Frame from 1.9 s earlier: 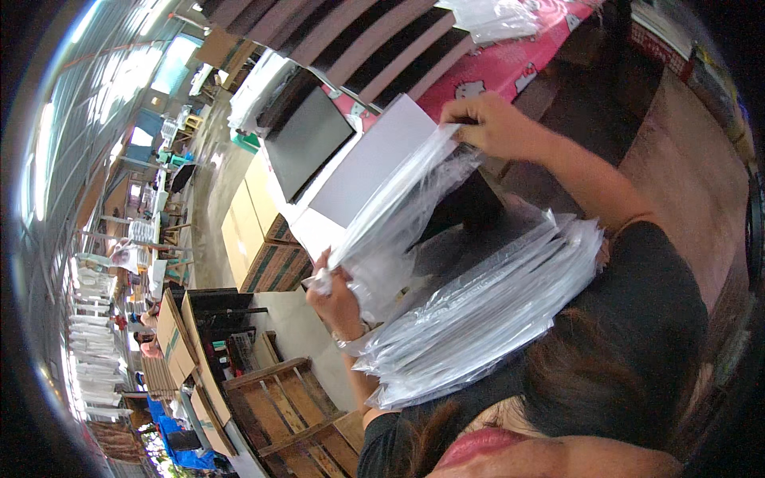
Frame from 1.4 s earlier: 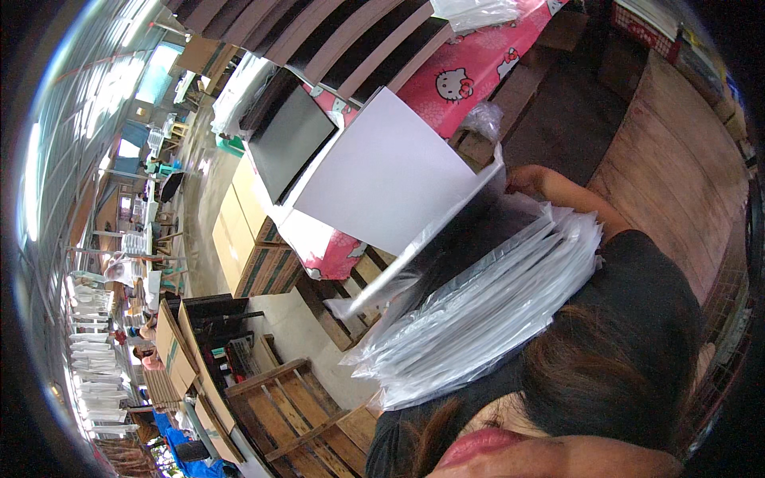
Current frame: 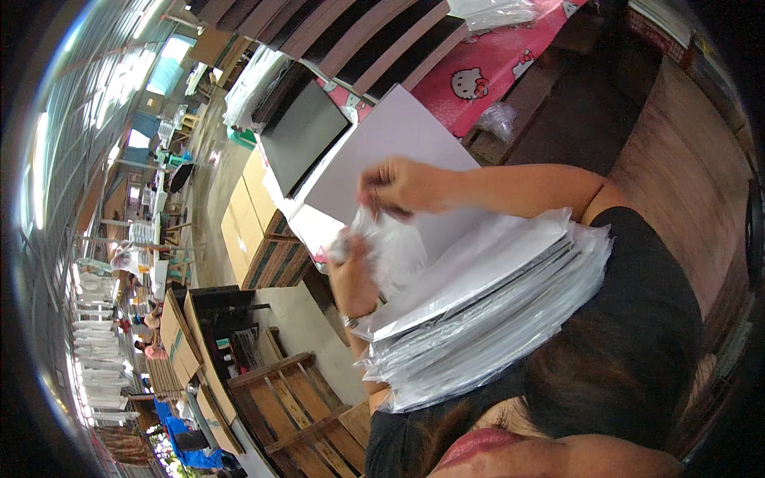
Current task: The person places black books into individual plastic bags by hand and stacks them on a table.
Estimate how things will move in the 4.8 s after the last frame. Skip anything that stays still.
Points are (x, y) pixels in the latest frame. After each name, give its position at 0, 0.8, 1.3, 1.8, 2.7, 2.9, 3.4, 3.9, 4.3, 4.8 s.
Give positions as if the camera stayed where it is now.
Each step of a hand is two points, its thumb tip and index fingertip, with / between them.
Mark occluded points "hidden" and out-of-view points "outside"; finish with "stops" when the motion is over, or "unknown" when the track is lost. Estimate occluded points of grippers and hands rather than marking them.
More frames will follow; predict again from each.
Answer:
black and white book: (400, 141) (400, 141) (418, 196) (438, 222) (475, 267) stops
clear plastic bag: (385, 245) (387, 261) (370, 197) (422, 219) (475, 267) stops
clear plastic bag: hidden hidden hidden hidden (334, 276) (358, 238) (379, 227) (420, 214) (417, 203) (420, 204)
left hand: (354, 239)/(351, 230) (314, 291)/(324, 280) (312, 221)/(303, 212) (341, 265)/(344, 255) (321, 265)/(313, 254) (353, 232)/(330, 197) (352, 209)/(334, 198) (404, 272)/(398, 258) (375, 242)/(374, 235) (372, 239)/(373, 233)
right hand: (363, 214)/(372, 219) (446, 205)/(440, 207) (407, 109)/(385, 85) (466, 142)/(453, 139) (448, 240)/(422, 218) (365, 223)/(325, 183) (353, 184)/(359, 181) (414, 115)/(414, 128) (453, 143)/(452, 135) (468, 167)/(460, 152)

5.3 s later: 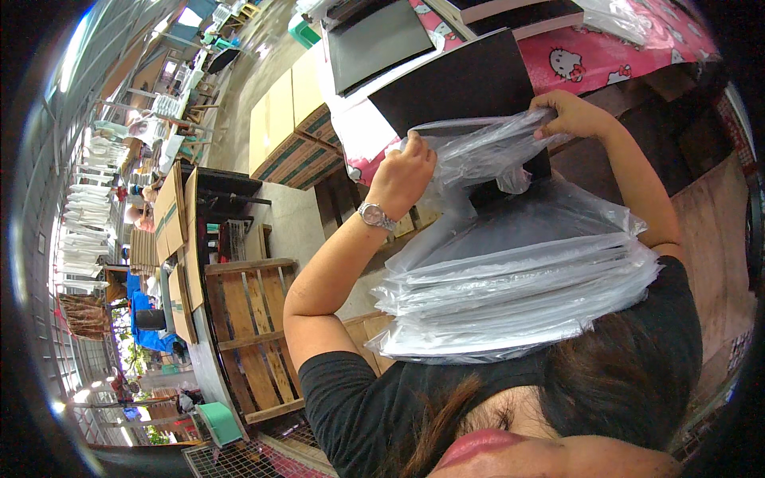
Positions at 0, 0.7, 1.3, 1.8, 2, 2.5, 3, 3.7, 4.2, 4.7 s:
black and white book: (460, 98) (460, 98) (460, 98) (460, 98) (460, 98) (507, 125) (526, 152) (501, 222) (556, 230) (556, 230)
clear plastic bag: (478, 151) (478, 155) (479, 157) (524, 141) (505, 140) (490, 92) (508, 129) (503, 221) (556, 230) (556, 230)
clear plastic bag: hidden hidden hidden hidden hidden hidden hidden hidden (402, 170) (438, 156)
left hand: (420, 165)/(422, 155) (422, 166)/(424, 156) (384, 176)/(403, 158) (402, 188)/(414, 173) (384, 177)/(389, 157) (358, 138)/(361, 119) (372, 163)/(364, 143) (397, 197)/(393, 188) (405, 161)/(396, 119) (415, 131)/(399, 114)
right hand: (541, 140)/(538, 124) (542, 141)/(535, 123) (528, 155)/(518, 152) (536, 81)/(514, 75) (543, 111)/(528, 106) (543, 57)/(518, 31) (549, 97)/(533, 75) (555, 158)/(551, 156) (456, 166)/(433, 121) (442, 103)/(443, 100)

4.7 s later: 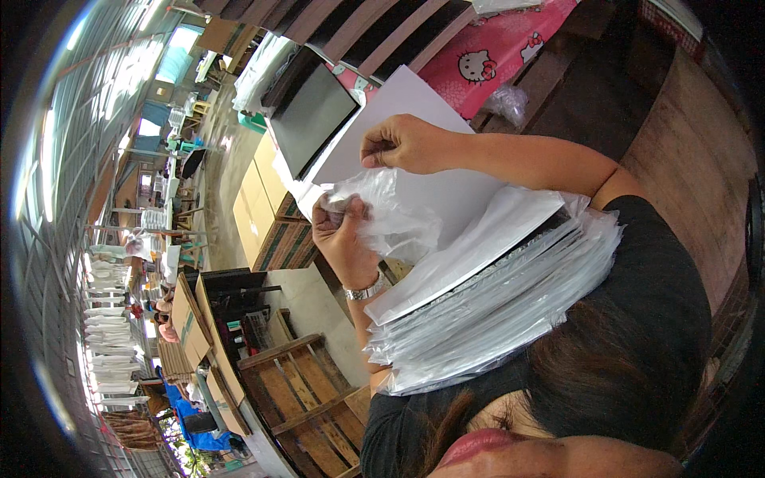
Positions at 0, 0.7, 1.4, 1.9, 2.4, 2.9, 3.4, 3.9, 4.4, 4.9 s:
black and white book: (412, 114) (412, 114) (412, 114) (412, 114) (425, 170) (438, 177) (433, 192) (427, 195) (468, 246) (474, 248)
clear plastic bag: (385, 213) (376, 224) (381, 265) (430, 189) (373, 161) (403, 160) (418, 188) (427, 194) (468, 246) (474, 248)
left hand: (357, 200)/(339, 189) (347, 200)/(343, 207) (310, 281)/(335, 256) (402, 284)/(407, 259) (315, 231)/(312, 212) (336, 232)/(320, 215) (345, 254)/(352, 253) (393, 245)/(392, 239) (385, 247)/(380, 244) (312, 220)/(313, 216)
right hand: (370, 165)/(371, 161) (378, 246)/(368, 216) (456, 207)/(448, 212) (421, 80)/(433, 102) (426, 103)/(406, 91) (447, 104)/(437, 105) (459, 129)/(433, 107) (496, 127)/(478, 117) (515, 164)/(514, 160) (462, 179)/(449, 176)

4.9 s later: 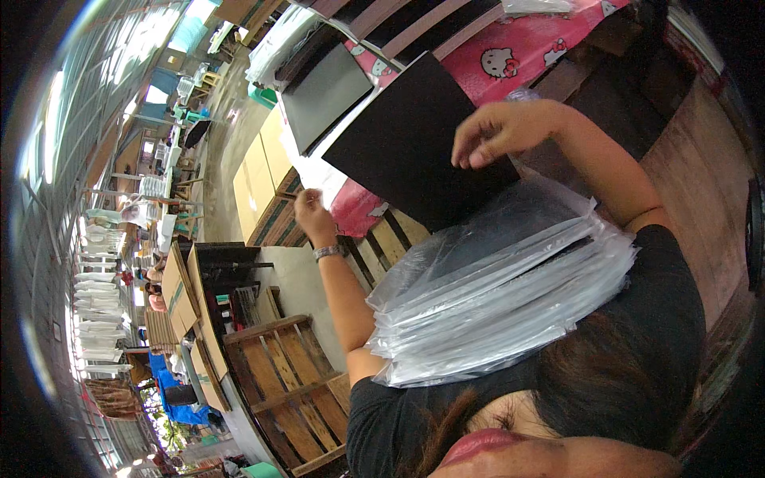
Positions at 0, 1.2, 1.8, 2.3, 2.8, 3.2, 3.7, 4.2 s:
black and white book: (412, 146) (412, 146) (412, 146) (412, 146) (412, 146) (412, 146) (412, 146) (434, 152)
clear plastic bag: hidden (367, 137) (419, 185) (449, 169) (406, 244) (454, 198) (420, 185) (423, 164)
left hand: (316, 197)/(318, 194) (368, 144)/(368, 132) (375, 155)/(361, 148) (391, 150)/(381, 151) (302, 244)/(298, 228) (408, 272)/(402, 241) (350, 244)/(355, 217) (358, 209)/(330, 180)
right hand: (477, 170)/(463, 166) (370, 160)/(367, 116) (370, 119)/(374, 115) (372, 98)/(378, 109) (467, 199)/(444, 203) (458, 76)/(448, 81) (449, 107)/(437, 100) (477, 106)/(451, 74)

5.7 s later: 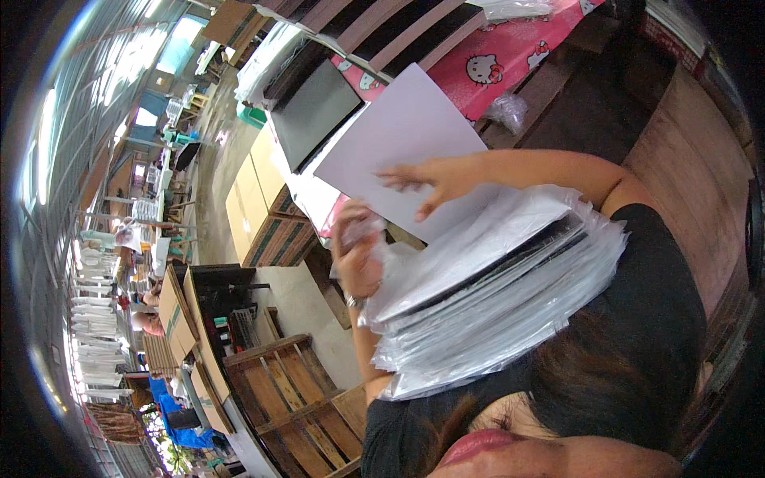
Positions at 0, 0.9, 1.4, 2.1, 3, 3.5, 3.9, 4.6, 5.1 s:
black and white book: (400, 143) (400, 143) (400, 143) (400, 143) (400, 143) (423, 164) (443, 176) (458, 228) (491, 237)
clear plastic bag: (365, 233) (401, 212) (395, 249) (428, 217) (405, 190) (383, 131) (421, 151) (458, 228) (491, 237)
left hand: (377, 233)/(367, 217) (384, 200)/(366, 180) (368, 221)/(367, 221) (318, 258)/(330, 233) (292, 264)/(299, 233) (327, 191)/(307, 176) (339, 223)/(328, 209) (395, 254)/(397, 251) (317, 205)/(314, 204)
right hand: (420, 218)/(383, 183) (378, 172)/(381, 172) (390, 151)/(380, 153) (453, 154)/(440, 159) (450, 143)/(421, 133) (435, 88)/(406, 64) (460, 107)/(436, 93) (514, 181)/(509, 182) (439, 148)/(435, 144)

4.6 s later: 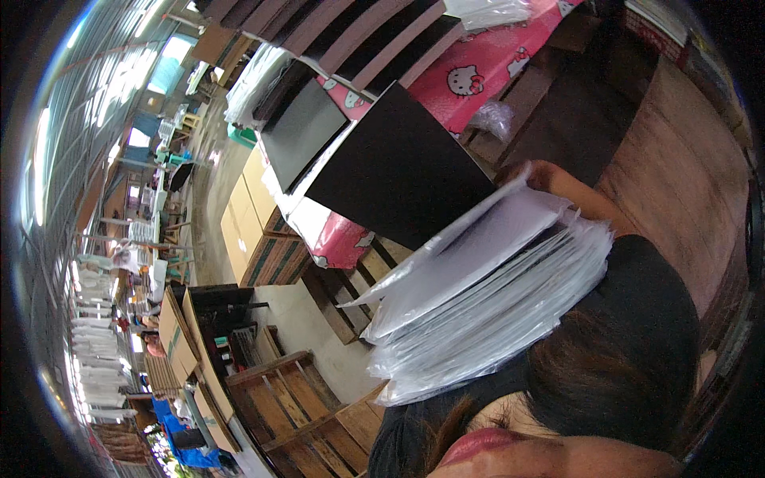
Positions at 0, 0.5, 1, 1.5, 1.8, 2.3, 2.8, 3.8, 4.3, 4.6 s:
black and white book: (448, 239) (470, 246) stops
black and white book: (400, 167) (400, 167) (400, 167) (400, 167) (400, 167) (400, 167) (400, 167) (413, 191) (426, 196) (428, 195)
clear plastic bag: (448, 239) (470, 246) stops
clear plastic bag: hidden (302, 211) (314, 243) (388, 208) (396, 214) (395, 231) (393, 226) (389, 164) (381, 178) (403, 183)
left hand: (390, 268)/(392, 264) (312, 223)/(309, 223) (374, 284)/(346, 285) (345, 206)/(327, 205) (390, 218)/(379, 202) (312, 247)/(317, 245) (325, 293)/(320, 269) (315, 216)/(307, 206) (332, 240)/(329, 228) (341, 245)/(347, 239)
right hand: (503, 189)/(498, 191) (422, 164)/(419, 161) (373, 290)/(336, 269) (361, 159)/(375, 161) (363, 160)/(367, 167) (442, 217)/(412, 203) (423, 144)/(426, 149) (415, 104)/(400, 81) (430, 119)/(420, 98) (453, 120)/(444, 117)

